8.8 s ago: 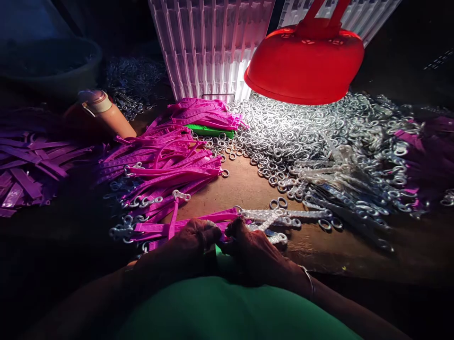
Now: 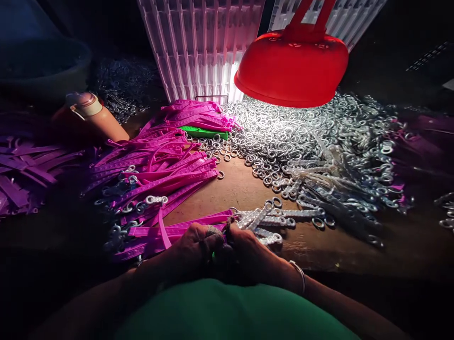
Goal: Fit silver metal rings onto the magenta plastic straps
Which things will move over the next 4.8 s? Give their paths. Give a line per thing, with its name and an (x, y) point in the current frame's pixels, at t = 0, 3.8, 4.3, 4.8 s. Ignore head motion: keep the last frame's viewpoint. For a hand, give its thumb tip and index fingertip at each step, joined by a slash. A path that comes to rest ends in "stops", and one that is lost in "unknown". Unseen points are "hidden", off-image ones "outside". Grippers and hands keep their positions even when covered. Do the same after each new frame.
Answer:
right hand: (221, 249)/(225, 248) (265, 126)/(263, 126) (256, 119)/(249, 118) (235, 167)/(228, 165)

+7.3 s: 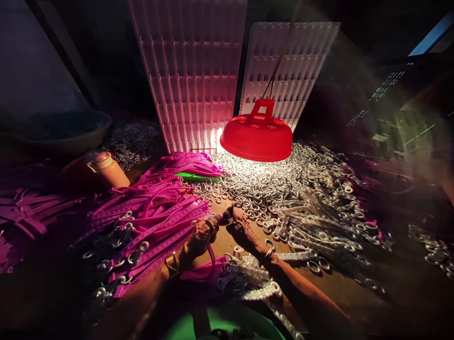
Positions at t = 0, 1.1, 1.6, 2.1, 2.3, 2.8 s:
bundle of magenta straps with silver ends: (216, 273) (216, 273) (216, 273) (200, 281) (203, 282) (214, 283)
magenta plastic strap: (211, 254) (197, 295) (197, 285) hidden hidden hidden
left hand: (222, 216)/(217, 227) (221, 259)/(216, 276) (223, 258)/(209, 266) (179, 280)/(178, 272) (181, 276)/(180, 279) (190, 290)/(192, 284)

